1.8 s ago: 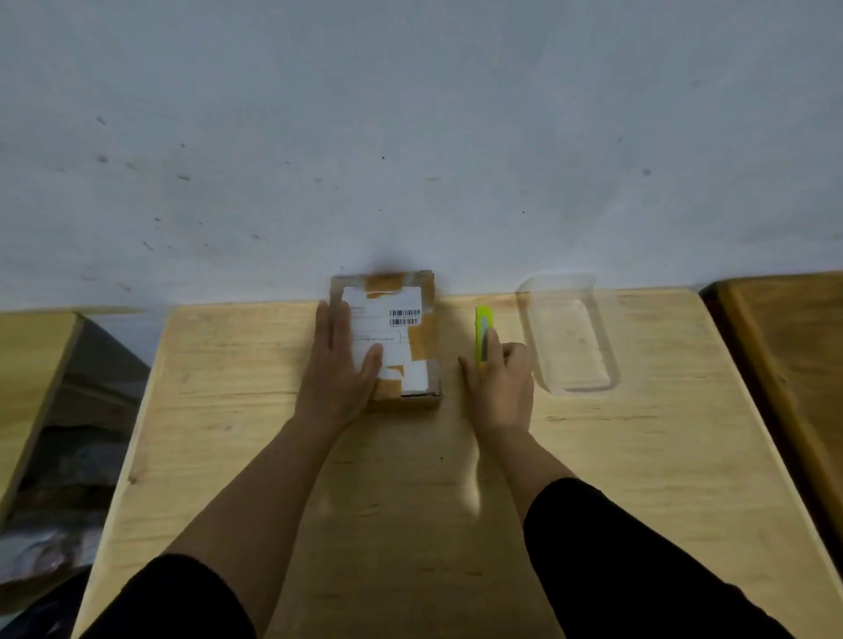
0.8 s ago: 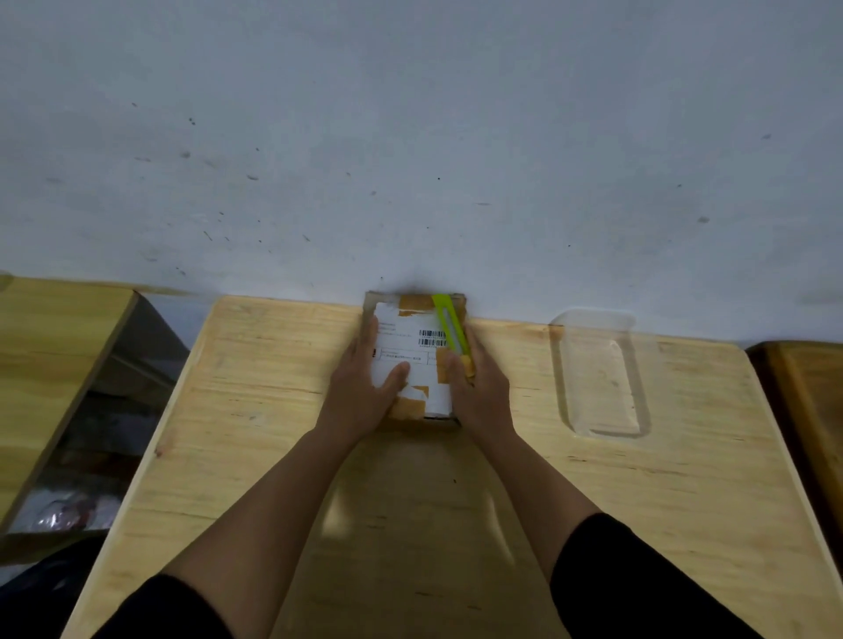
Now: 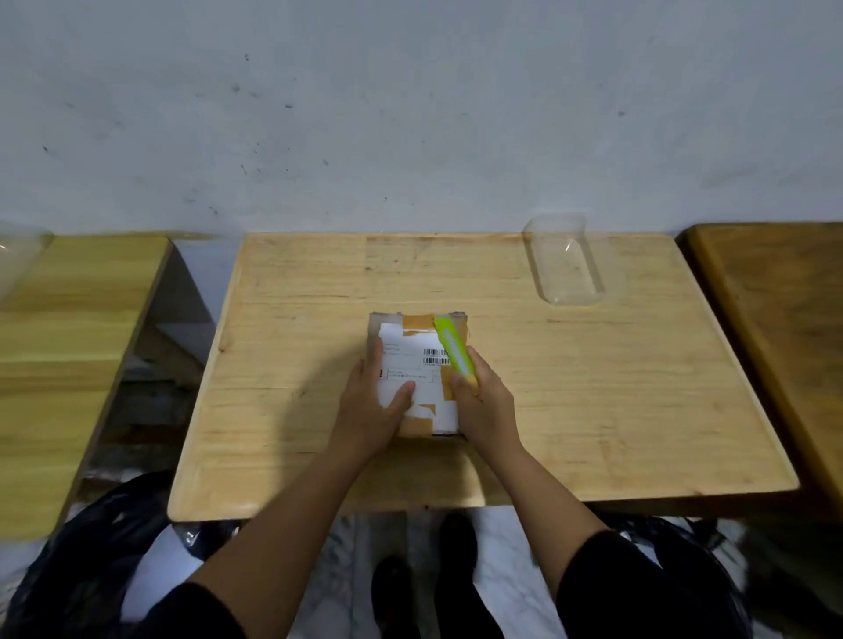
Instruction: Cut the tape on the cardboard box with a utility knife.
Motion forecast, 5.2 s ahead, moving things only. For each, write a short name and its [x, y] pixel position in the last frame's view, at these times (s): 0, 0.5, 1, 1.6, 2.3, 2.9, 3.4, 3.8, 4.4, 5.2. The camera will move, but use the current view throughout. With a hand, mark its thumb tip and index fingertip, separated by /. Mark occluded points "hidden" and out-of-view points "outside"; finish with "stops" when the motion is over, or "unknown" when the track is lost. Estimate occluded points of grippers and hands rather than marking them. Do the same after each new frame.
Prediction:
cardboard box with white label: [416, 374] [421, 379] [420, 378] [429, 375] [433, 370] [433, 371] [426, 375] [420, 374] stops
yellow-green utility knife: [456, 352] [465, 361] [464, 359] [446, 308] [430, 302] [458, 300] [504, 334] [495, 386] [496, 395] [443, 432]
left hand: [411, 380]/[375, 329] [405, 361]/[374, 320] [405, 360]/[371, 320] [413, 352]/[371, 314] [414, 349]/[374, 312] [417, 347]/[373, 311] [405, 351]/[373, 315] [402, 364]/[375, 323] [401, 365]/[374, 324] [384, 369]/[374, 330]
right hand: [452, 366]/[452, 346] [474, 383]/[467, 342] [464, 364]/[467, 344] [473, 304]/[453, 295] [454, 285]/[432, 281] [484, 285]/[457, 283] [516, 343]/[507, 321] [509, 399]/[506, 373] [507, 407]/[503, 383] [470, 429]/[445, 408]

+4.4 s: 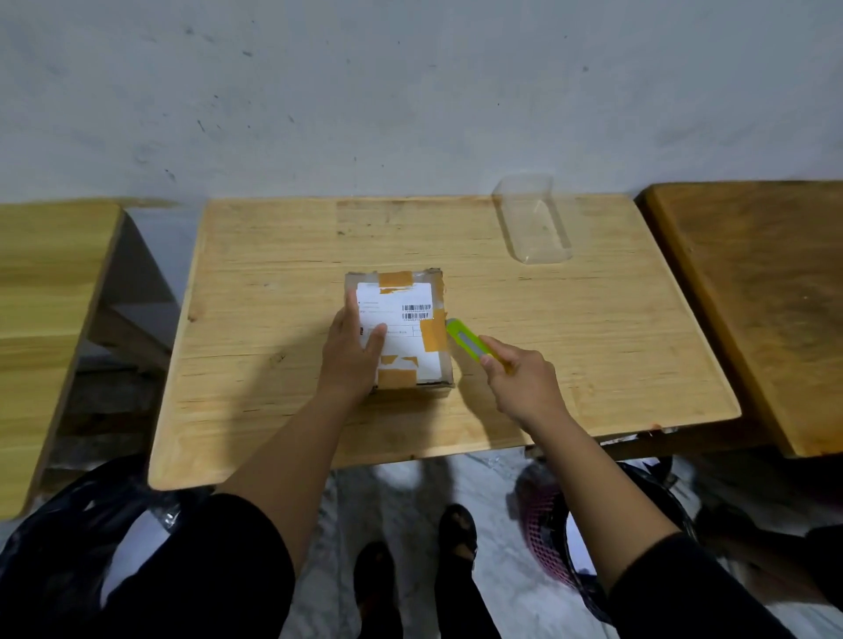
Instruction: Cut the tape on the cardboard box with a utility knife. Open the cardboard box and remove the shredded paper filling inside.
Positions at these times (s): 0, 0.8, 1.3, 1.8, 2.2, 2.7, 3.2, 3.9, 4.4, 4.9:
cardboard box with white label: [398, 329] [399, 329] [400, 328] [399, 332] [398, 331] [398, 330] [402, 330] [406, 329] [400, 327] [413, 306]
yellow-green utility knife: [473, 345] [424, 381] [416, 382] [476, 349] [460, 355] [462, 362] [488, 268] [471, 217] [468, 224] [468, 224]
left hand: [380, 322]/[350, 282] [363, 325]/[350, 288] [364, 327]/[347, 292] [366, 327]/[348, 291] [365, 327]/[350, 289] [366, 326]/[350, 291] [366, 325]/[348, 291] [375, 331]/[349, 304] [388, 380]/[349, 320] [374, 320]/[353, 291]
right hand: [485, 354]/[479, 333] [451, 373]/[426, 356] [443, 377]/[414, 365] [492, 359]/[481, 332] [466, 369]/[465, 343] [465, 397]/[475, 348] [480, 296]/[495, 269] [462, 240]/[469, 232] [448, 276]/[438, 270] [462, 344]/[475, 317]

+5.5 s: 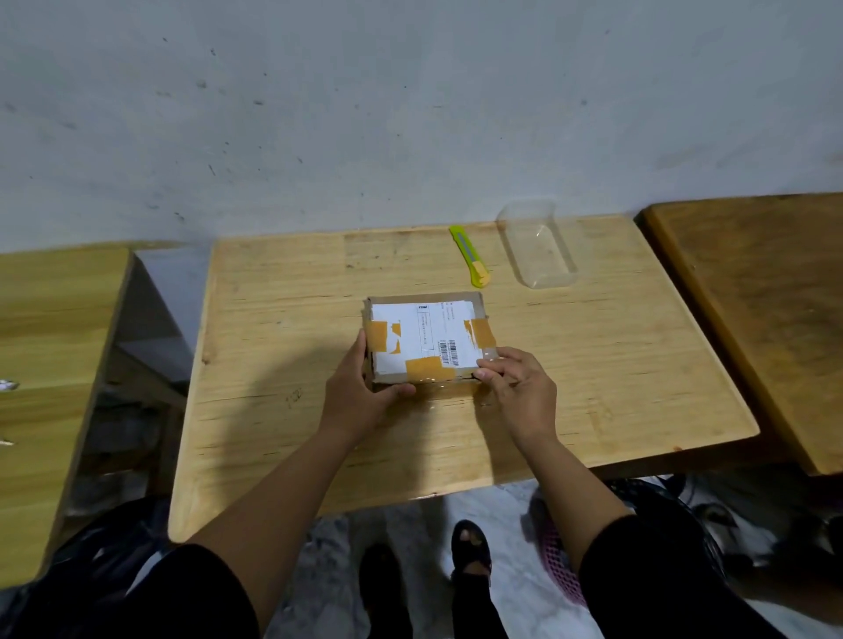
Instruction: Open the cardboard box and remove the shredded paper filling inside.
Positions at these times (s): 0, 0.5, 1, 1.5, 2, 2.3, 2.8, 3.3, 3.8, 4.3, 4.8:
cardboard box with white label: [428, 340] [430, 347] [431, 322] stops
bunch of white shredded paper: hidden [428, 348] [428, 348] [424, 347] [418, 354] [419, 353] [428, 309] [556, 278] [574, 349] stops
left hand: [416, 388]/[360, 327] [415, 386]/[372, 326] [417, 359]/[376, 317] [439, 372]/[415, 299] [429, 345]/[417, 310] [427, 345]/[417, 316] [434, 310]/[424, 284] [562, 299]/[556, 232] [595, 359]/[574, 312] [593, 367]/[566, 296] [580, 317]/[558, 296]
right hand: [479, 373]/[480, 363] [492, 316]/[488, 315] [455, 261]/[465, 238] [432, 375]/[424, 297] [433, 356]/[419, 309] [438, 345]/[423, 310] [441, 307]/[431, 257] [577, 298]/[573, 256] [595, 353]/[589, 335] [611, 352]/[598, 295] [619, 316]/[606, 296]

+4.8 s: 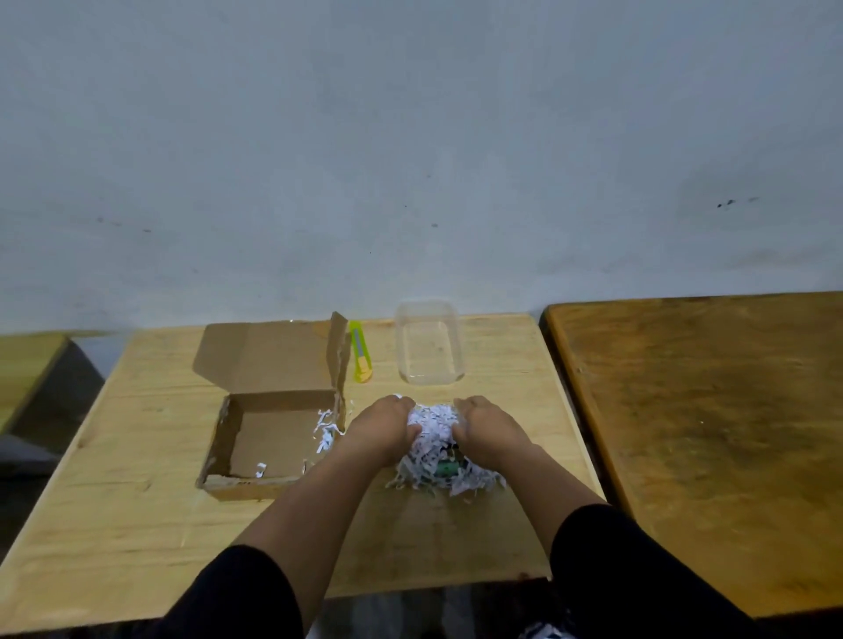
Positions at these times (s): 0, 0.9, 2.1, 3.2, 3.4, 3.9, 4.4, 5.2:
bunch of white shredded paper: [437, 449] [425, 436] stops
left hand: [419, 421]/[411, 397] [239, 443]/[226, 394] [237, 440]/[220, 394] [237, 438]/[221, 395] [235, 436]/[223, 397] [236, 436]/[223, 396] [236, 438]/[224, 399] [214, 432]/[210, 402]
right hand: [455, 422]/[458, 399] [314, 430]/[317, 411] [282, 426]/[296, 417] [259, 428]/[262, 456] [262, 440]/[247, 417] [253, 469]/[236, 435] [283, 456]/[285, 405] [242, 461]/[236, 428]

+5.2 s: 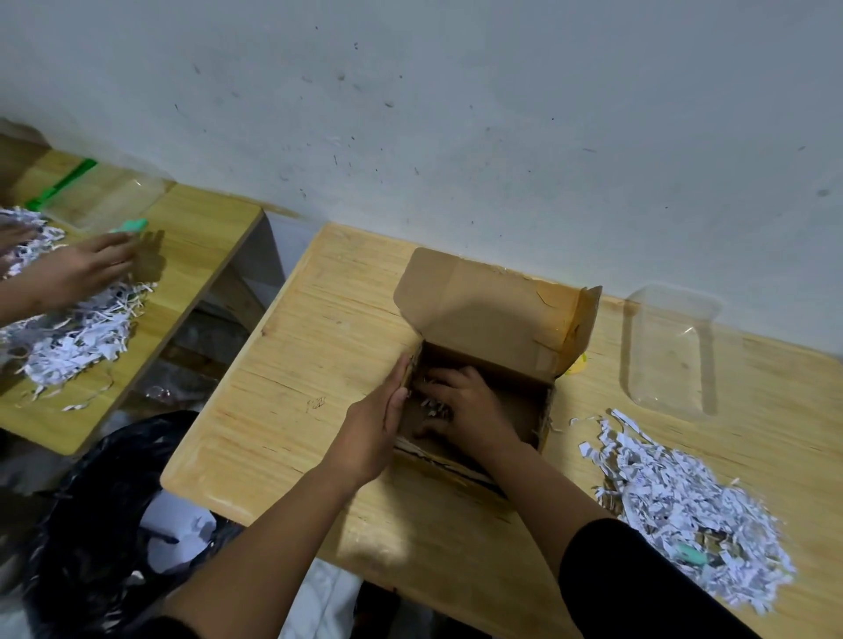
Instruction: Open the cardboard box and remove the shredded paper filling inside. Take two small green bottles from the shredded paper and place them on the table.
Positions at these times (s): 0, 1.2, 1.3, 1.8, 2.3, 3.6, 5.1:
bunch of white shredded paper: [688, 507] [688, 507] [688, 507] [688, 507] [688, 507] [713, 532] [670, 510]
left hand: [404, 385]/[405, 345] [404, 385]/[404, 345] [404, 384]/[402, 345] [409, 390]/[404, 353] [584, 417]/[605, 390] [701, 494]/[698, 462] [681, 535]/[640, 453]
right hand: [417, 422]/[416, 378] [447, 401]/[434, 395] [451, 398]/[436, 398] [472, 390]/[466, 377] [671, 482]/[666, 460] [753, 505]/[737, 478] [791, 551]/[781, 525]

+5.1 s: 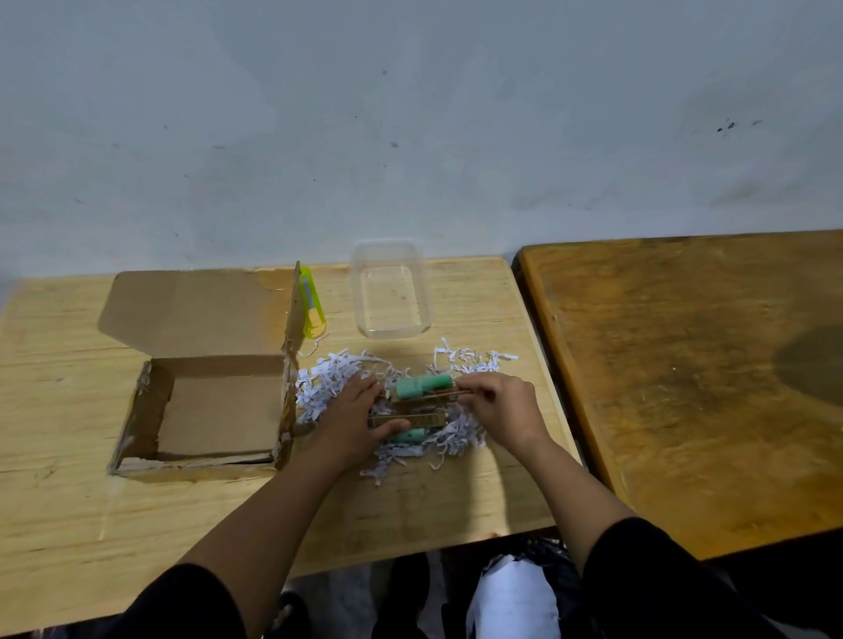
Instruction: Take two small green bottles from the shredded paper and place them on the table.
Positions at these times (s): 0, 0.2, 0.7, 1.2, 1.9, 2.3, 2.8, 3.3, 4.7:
bunch of white shredded paper: [402, 406] [400, 404] [408, 403] [408, 403] [408, 403] [408, 403] [408, 403] [408, 403] [430, 414]
small green bottle in cardboard sleeve: [424, 389] [448, 345] [476, 295] [459, 291] stops
small green bottle in cardboard sleeve: [410, 428] [410, 428] [410, 428] [410, 428] [409, 407] [417, 404] [430, 381] [497, 328] [465, 321]
left hand: [408, 420]/[380, 375] [412, 433]/[379, 377] [417, 433]/[379, 377] [418, 428]/[380, 376] [402, 432]/[380, 374] [404, 431]/[379, 373] [404, 431]/[379, 375] [414, 432]/[391, 377] [422, 464]/[414, 372]
right hand: [466, 394]/[457, 380] [483, 363]/[485, 350] [486, 312]/[494, 305] [454, 322]/[457, 315] [448, 402]/[444, 388] [447, 415]/[445, 384] [456, 404]/[459, 371] [508, 350]/[525, 336] [435, 451]/[441, 364]

